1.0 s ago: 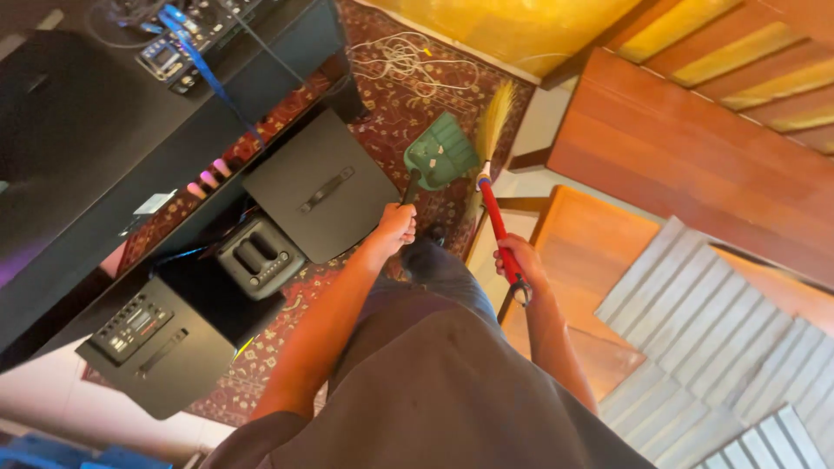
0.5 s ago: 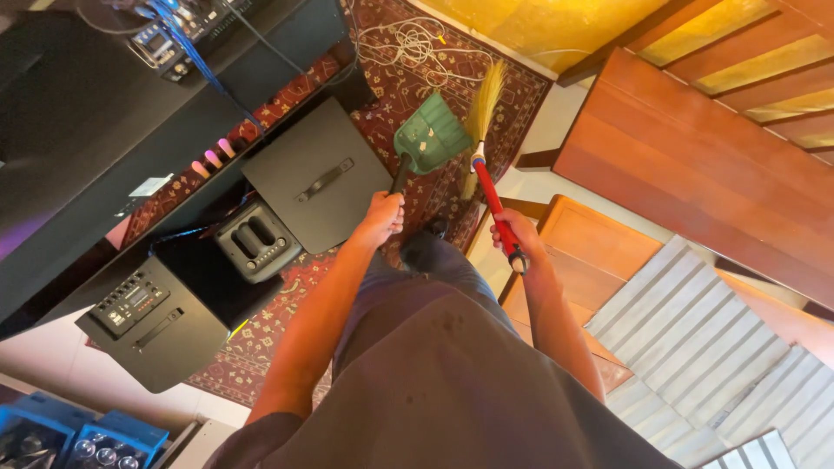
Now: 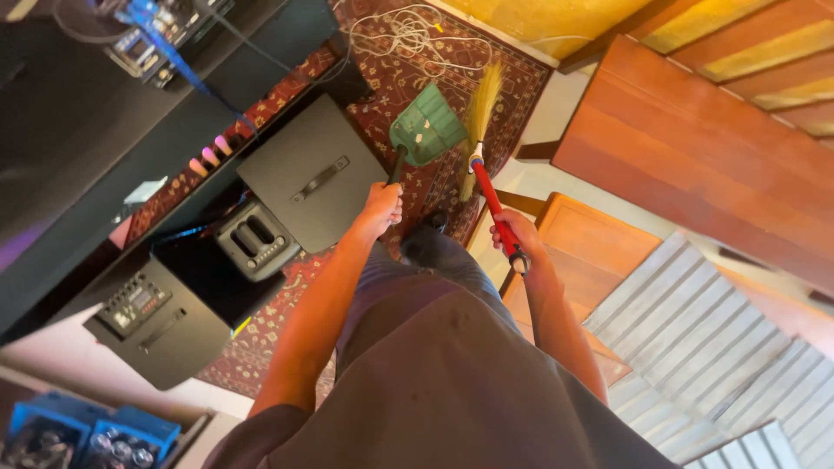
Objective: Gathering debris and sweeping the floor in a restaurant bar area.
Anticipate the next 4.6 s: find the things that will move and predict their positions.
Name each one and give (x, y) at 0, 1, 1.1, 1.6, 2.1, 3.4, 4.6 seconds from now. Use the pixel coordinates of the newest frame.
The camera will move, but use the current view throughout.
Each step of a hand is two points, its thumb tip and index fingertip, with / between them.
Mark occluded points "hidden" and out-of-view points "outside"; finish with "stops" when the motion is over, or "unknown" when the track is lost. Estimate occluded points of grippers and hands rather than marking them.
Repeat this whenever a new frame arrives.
green dustpan with long handle: (425, 129) (424, 296) (417, 326) (344, 465) outside outside outside
straw broom with red handle: (477, 155) (418, 297) (407, 315) (330, 385) (283, 415) (277, 437) (279, 433)
left hand: (399, 192)/(391, 191) (378, 277)/(373, 275) (371, 292)/(369, 290) (343, 405)/(343, 403) outside outside outside
right hand: (497, 214)/(493, 214) (394, 379)/(379, 380) (373, 401)/(358, 400) (266, 454)/(264, 446) outside/(241, 461) outside outside

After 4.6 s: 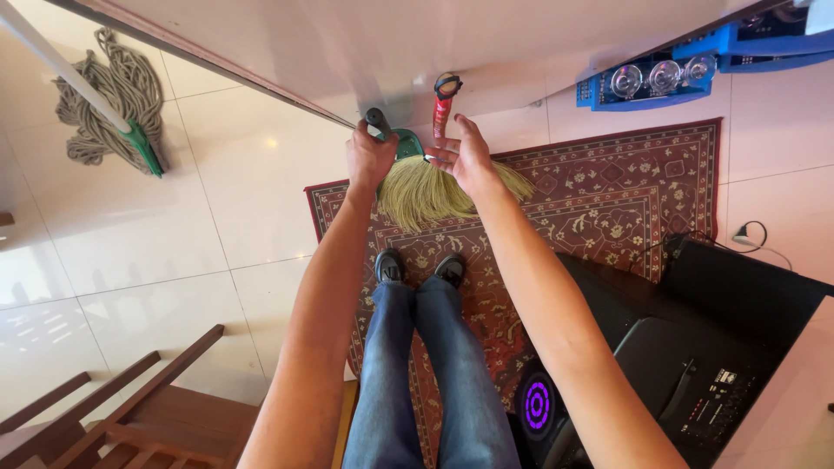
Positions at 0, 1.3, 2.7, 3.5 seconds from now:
green dustpan with long handle: (403, 143) (462, 436) hidden hidden
left hand: (393, 135)/(373, 123) outside outside outside
right hand: (462, 118)/(456, 115) outside outside outside

